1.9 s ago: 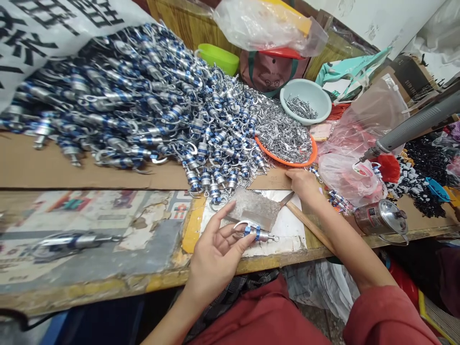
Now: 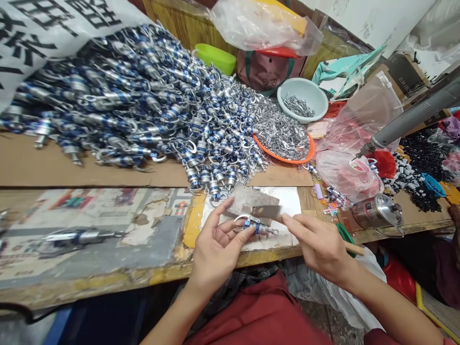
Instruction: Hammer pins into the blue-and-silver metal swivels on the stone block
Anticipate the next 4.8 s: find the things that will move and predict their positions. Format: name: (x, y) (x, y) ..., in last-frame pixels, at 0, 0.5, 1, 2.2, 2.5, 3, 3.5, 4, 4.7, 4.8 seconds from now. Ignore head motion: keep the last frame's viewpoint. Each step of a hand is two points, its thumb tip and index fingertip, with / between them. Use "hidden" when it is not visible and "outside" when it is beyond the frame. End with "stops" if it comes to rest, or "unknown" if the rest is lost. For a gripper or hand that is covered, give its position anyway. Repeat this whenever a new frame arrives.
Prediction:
wooden-handled hammer: (295, 225) (308, 213) (310, 217) (310, 217) (310, 217) (310, 217) (310, 217) (306, 214) (302, 212) (305, 209)
left hand: (255, 225)/(232, 199) (248, 230)/(252, 225) (249, 226)/(254, 221) (253, 231)/(255, 230) (258, 230)/(247, 207) (255, 229)/(238, 201) (256, 228)/(240, 201) stops
right hand: (300, 233)/(276, 218) (301, 187)/(295, 181) (288, 149)/(286, 150) (271, 236)/(259, 234) (267, 219)/(263, 219) (282, 149)/(283, 146) (264, 216)/(253, 213) (258, 221)/(244, 218) (305, 219)/(302, 210) (306, 217)/(302, 208)

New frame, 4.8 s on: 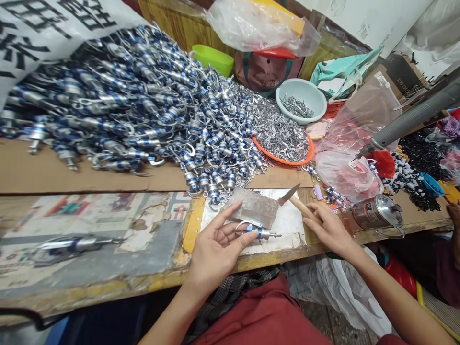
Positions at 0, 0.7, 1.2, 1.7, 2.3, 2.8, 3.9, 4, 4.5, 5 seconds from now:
wooden-handled hammer: (305, 211) (297, 229) (306, 220) stops
blue-and-silver swivel hook: (257, 232) (256, 231) (252, 224) (255, 226) (260, 230) (256, 227) (258, 234) (256, 233) (255, 234) (254, 230)
left hand: (258, 230)/(239, 203) (259, 230)/(237, 202) (249, 226)/(250, 226) (251, 230)/(255, 230) (252, 233)/(256, 231) (252, 232)/(250, 215) (252, 237)/(254, 238) (255, 239)/(254, 227) (259, 235)/(236, 202) (256, 233)/(230, 199)
right hand: (307, 219)/(302, 210) (303, 234)/(290, 215) (286, 179)/(277, 176) (277, 171)/(267, 169) (280, 178)/(273, 177) (272, 187)/(262, 187) (274, 238)/(257, 240) (268, 240)/(257, 238) (268, 179)/(265, 182) (266, 180)/(265, 183)

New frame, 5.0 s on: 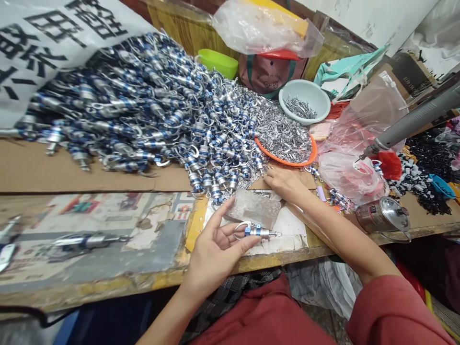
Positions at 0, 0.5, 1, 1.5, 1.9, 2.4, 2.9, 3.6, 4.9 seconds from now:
wooden-handled hammer: (309, 223) (309, 223) (309, 223) (299, 212) (299, 221) (297, 231) (310, 204) hidden (321, 224)
blue-and-silver swivel hook: (255, 231) (255, 231) (252, 230) (257, 232) (255, 231) (254, 231) (62, 243) (55, 248) (55, 248)
left hand: (257, 234)/(232, 200) (259, 235)/(233, 199) (258, 236)/(243, 203) (257, 236)/(257, 225) (257, 234)/(235, 201) (261, 235)/(235, 198) (115, 231)/(88, 191) (196, 182)/(190, 168) (245, 223)/(244, 218)
right hand: (268, 181)/(268, 184) (269, 179)/(262, 177) (258, 228)/(253, 229) (296, 218)/(290, 207) (308, 231)/(295, 213) (307, 240)/(286, 223) (309, 211)/(307, 201) (274, 177)/(263, 175) (262, 232)/(252, 231)

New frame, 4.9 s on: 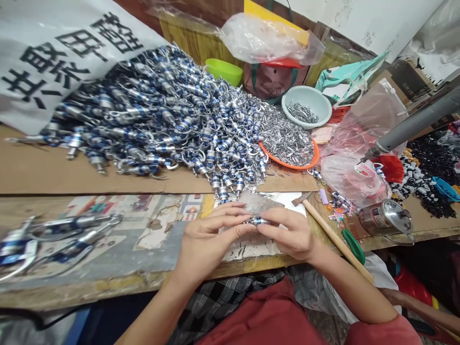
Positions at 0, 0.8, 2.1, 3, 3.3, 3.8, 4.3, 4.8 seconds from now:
wooden-handled hammer: (323, 226) (323, 226) (323, 226) (323, 226) (323, 226) (313, 219) (302, 240) (308, 217)
blue-and-silver swivel hook: (255, 221) (255, 231) (258, 231) (258, 233) (259, 232) stops
left hand: (251, 225)/(251, 220) (261, 235)/(248, 208) (263, 231)/(237, 202) (261, 232)/(238, 202) (262, 232)/(238, 202) (263, 232)/(238, 201) (263, 231)/(237, 201) (255, 233)/(256, 229)
right hand: (267, 233)/(258, 231) (265, 239)/(259, 236) (270, 225)/(262, 230) (257, 223)/(244, 218) (266, 213)/(257, 210) (309, 225)/(303, 210) (304, 241)/(286, 224) (296, 192)/(291, 189)

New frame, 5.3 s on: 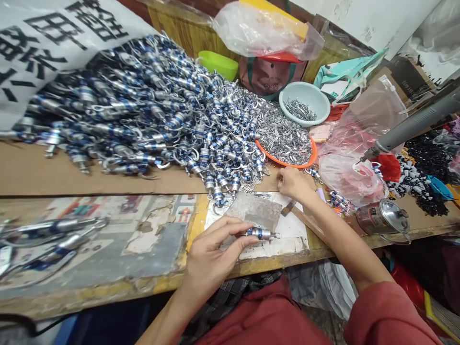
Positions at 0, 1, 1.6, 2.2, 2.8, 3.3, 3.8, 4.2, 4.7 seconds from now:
small flat metal plate: hidden hidden hidden hidden hidden hidden hidden (258, 221) (262, 196)
left hand: (252, 235)/(255, 227) (256, 242)/(255, 241) (255, 244)/(259, 251) (257, 239)/(239, 209) (258, 236)/(235, 205) stops
right hand: (282, 181)/(279, 180) (274, 252)/(261, 254) (276, 257)/(263, 256) (277, 203)/(273, 205) (280, 185)/(277, 186) (258, 226)/(258, 228) (251, 223)/(246, 225) (312, 216)/(309, 205) (269, 203)/(266, 205)

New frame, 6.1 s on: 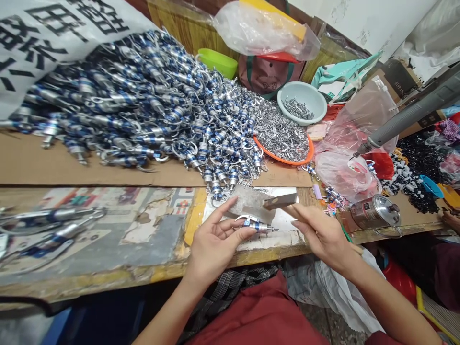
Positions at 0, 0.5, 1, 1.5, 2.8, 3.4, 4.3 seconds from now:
wooden-handled hammer: (305, 220) (299, 219) (315, 216) (315, 216) (315, 216) (315, 216) hidden
blue-and-silver swivel hook: (254, 225) (253, 224) (252, 222) (253, 222) (247, 218) (253, 221) (249, 221)
left hand: (257, 225)/(234, 198) (258, 224)/(233, 197) (252, 223)/(243, 201) (249, 220)/(249, 222) (243, 219)/(249, 215) (249, 224)/(249, 228) (252, 222)/(231, 195)
right hand: (300, 223)/(291, 204) (296, 223)/(285, 203) (302, 166)/(298, 163) (287, 155)/(286, 151) (258, 218)/(239, 212) (268, 231)/(251, 231) (274, 171)/(267, 170)

